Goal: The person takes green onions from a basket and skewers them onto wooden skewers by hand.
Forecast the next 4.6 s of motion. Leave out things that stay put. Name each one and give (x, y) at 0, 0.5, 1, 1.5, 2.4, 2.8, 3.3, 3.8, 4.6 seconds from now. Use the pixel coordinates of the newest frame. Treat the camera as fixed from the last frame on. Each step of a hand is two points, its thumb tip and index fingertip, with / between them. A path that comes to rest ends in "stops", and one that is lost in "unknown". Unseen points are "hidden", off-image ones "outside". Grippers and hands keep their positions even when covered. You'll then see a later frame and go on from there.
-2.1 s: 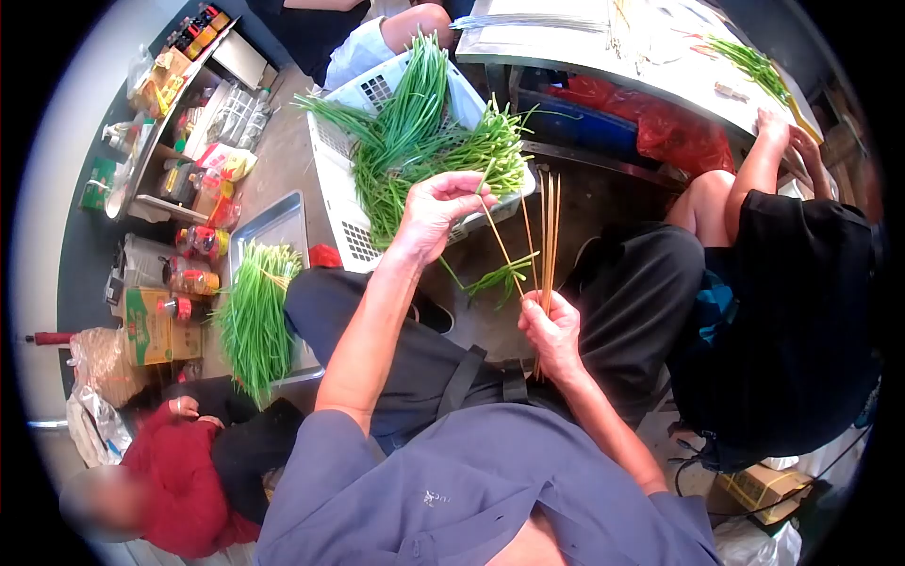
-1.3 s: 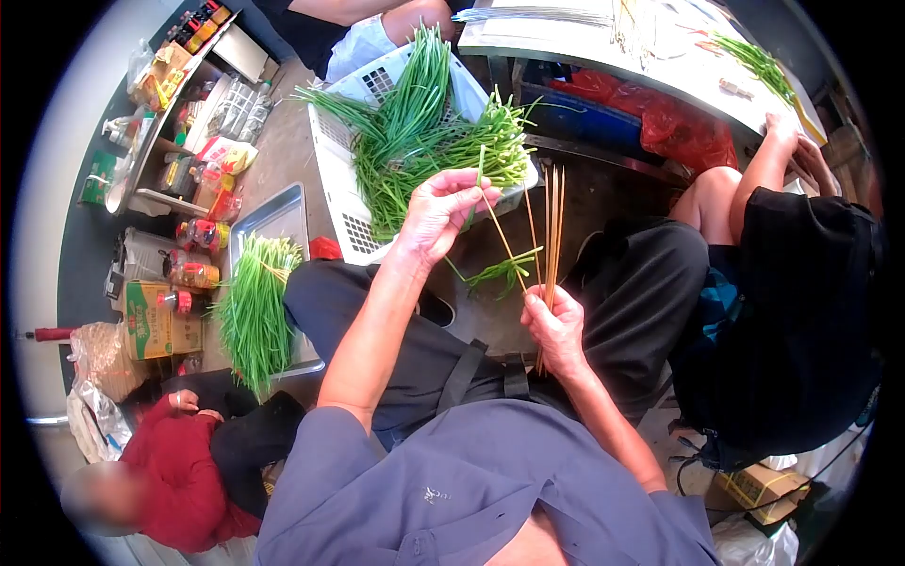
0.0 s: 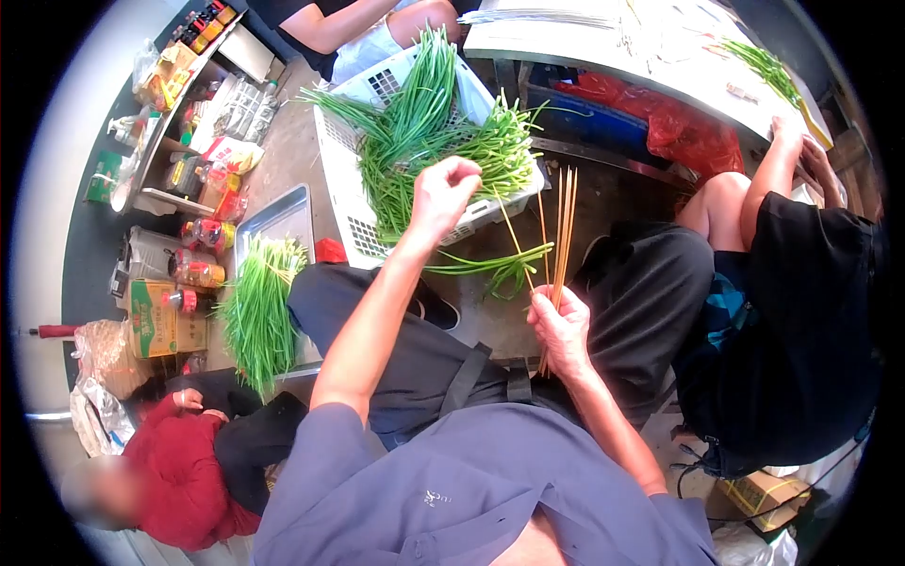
green onion: hidden hidden (448, 174) (452, 185) (469, 217) (471, 223) (475, 268) hidden hidden
green onion: hidden hidden hidden hidden hidden hidden hidden (479, 166) (474, 193)
left hand: (477, 181)/(478, 176) (486, 172)/(483, 167) (468, 168)/(465, 163) (469, 174)/(469, 165) (486, 194)/(485, 185) (481, 197)/(483, 194) (526, 261)/(525, 259) (495, 170)/(494, 161) (485, 179)/(486, 172)

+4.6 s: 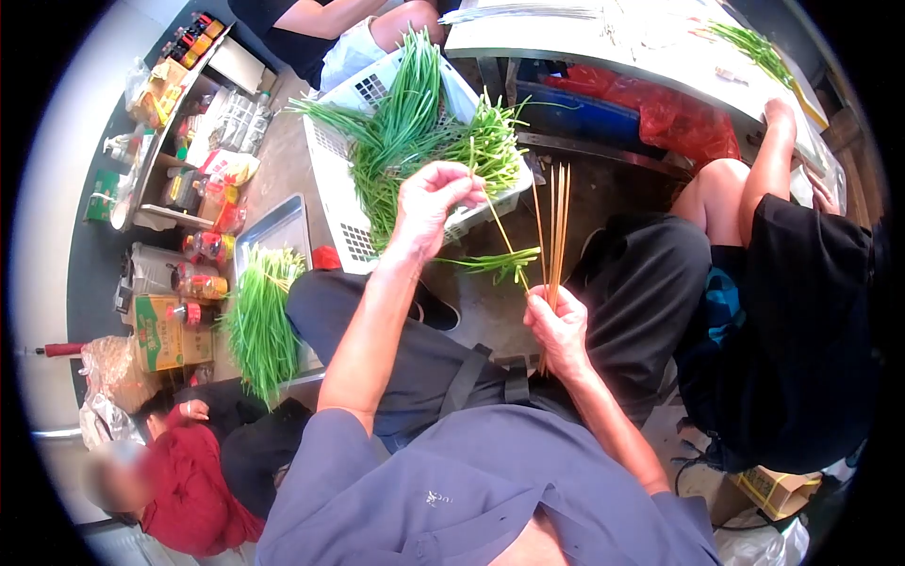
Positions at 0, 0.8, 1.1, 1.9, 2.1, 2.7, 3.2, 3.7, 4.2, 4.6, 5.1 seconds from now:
green onion: (458, 195) (467, 223) (460, 234) (465, 268) hidden hidden hidden hidden hidden hidden hidden
green onion: hidden hidden hidden hidden (453, 163) (452, 199) (470, 225) (469, 234) (485, 260) (486, 278) hidden
left hand: (468, 180)/(468, 173) (473, 199)/(470, 193) (464, 200)/(466, 194) (468, 171)/(471, 156) (468, 159)/(468, 156) (467, 175)/(463, 168) (478, 190)/(481, 184) (477, 196)/(481, 194) (511, 254)/(519, 257) (516, 273)/(518, 283) (448, 170)/(449, 164)

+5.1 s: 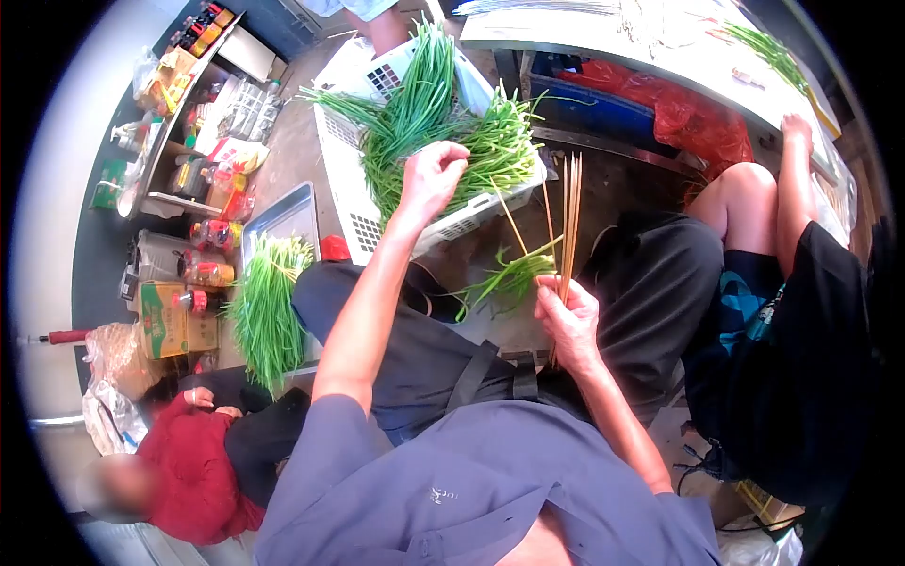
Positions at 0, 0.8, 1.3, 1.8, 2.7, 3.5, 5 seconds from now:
green onion: hidden (456, 155) (479, 200) (476, 204) hidden hidden hidden
green onion: hidden hidden hidden hidden hidden (452, 151) (481, 201)
left hand: (462, 163)/(463, 156) (463, 153)/(469, 141) (483, 191)/(486, 177) (481, 192)/(483, 178) (489, 185)/(491, 181) (462, 150)/(465, 146) (485, 190)/(491, 177)

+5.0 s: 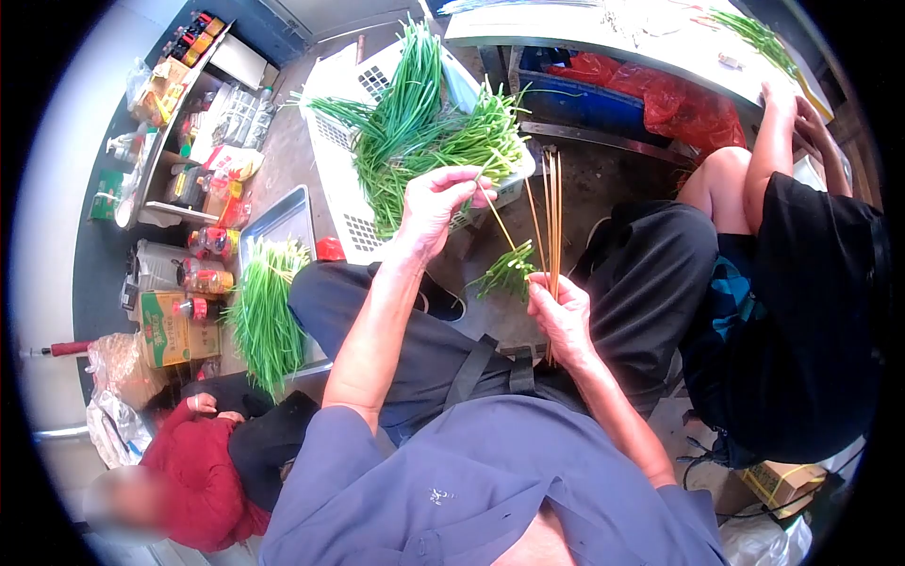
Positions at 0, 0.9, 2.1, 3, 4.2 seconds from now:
green onion: (470, 195) (489, 232) hidden hidden hidden
green onion: hidden hidden (460, 186) (466, 223) (502, 248)
left hand: (473, 184)/(478, 171) (506, 229)/(502, 228) (474, 168)/(480, 160) (481, 183)/(485, 173) (483, 161)/(479, 156)

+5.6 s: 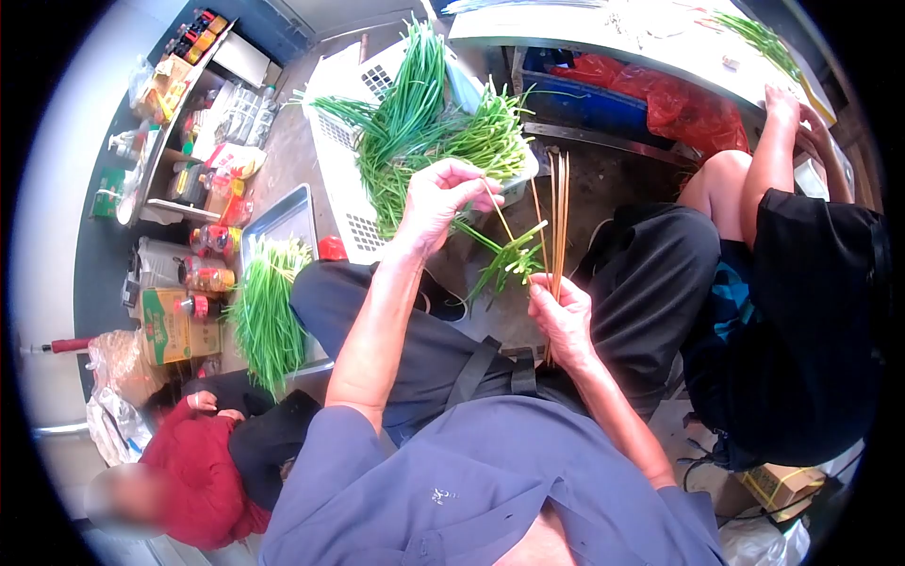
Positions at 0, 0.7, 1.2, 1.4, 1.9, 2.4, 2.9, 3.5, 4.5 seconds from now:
green onion: (458, 205) (489, 246) hidden hidden hidden hidden hidden hidden hidden
green onion: hidden hidden (455, 163) (436, 153) (416, 146) (441, 158) (471, 200) (470, 208) (494, 234)
left hand: (482, 181)/(481, 176) (509, 238)/(512, 232) (463, 168)/(469, 161) (457, 155)/(456, 149) (431, 141)/(430, 135) (452, 152)/(457, 136) (479, 177)/(483, 164) (480, 183)/(483, 171) (477, 186)/(478, 177)

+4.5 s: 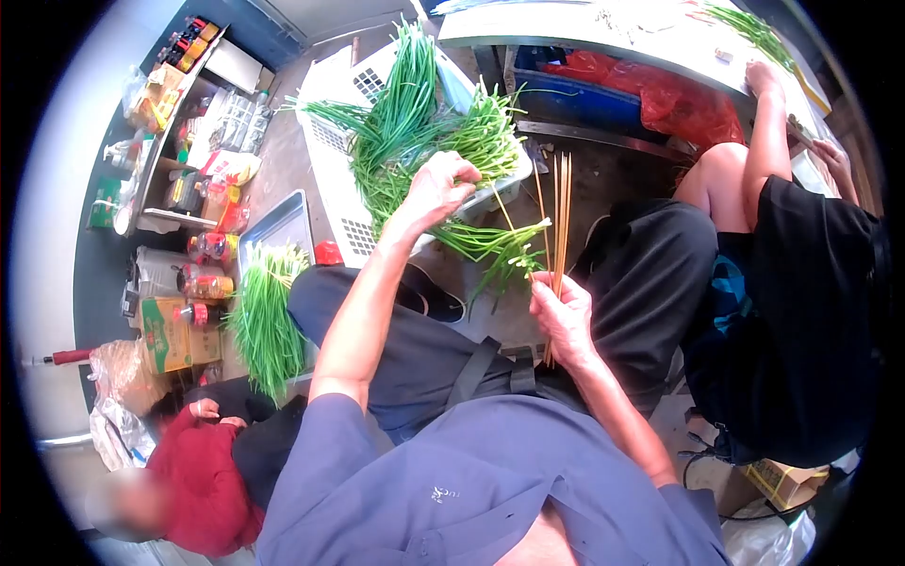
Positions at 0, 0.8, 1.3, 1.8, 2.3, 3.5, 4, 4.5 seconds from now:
green onion: hidden hidden hidden hidden hidden (442, 177) (456, 189) (458, 198)

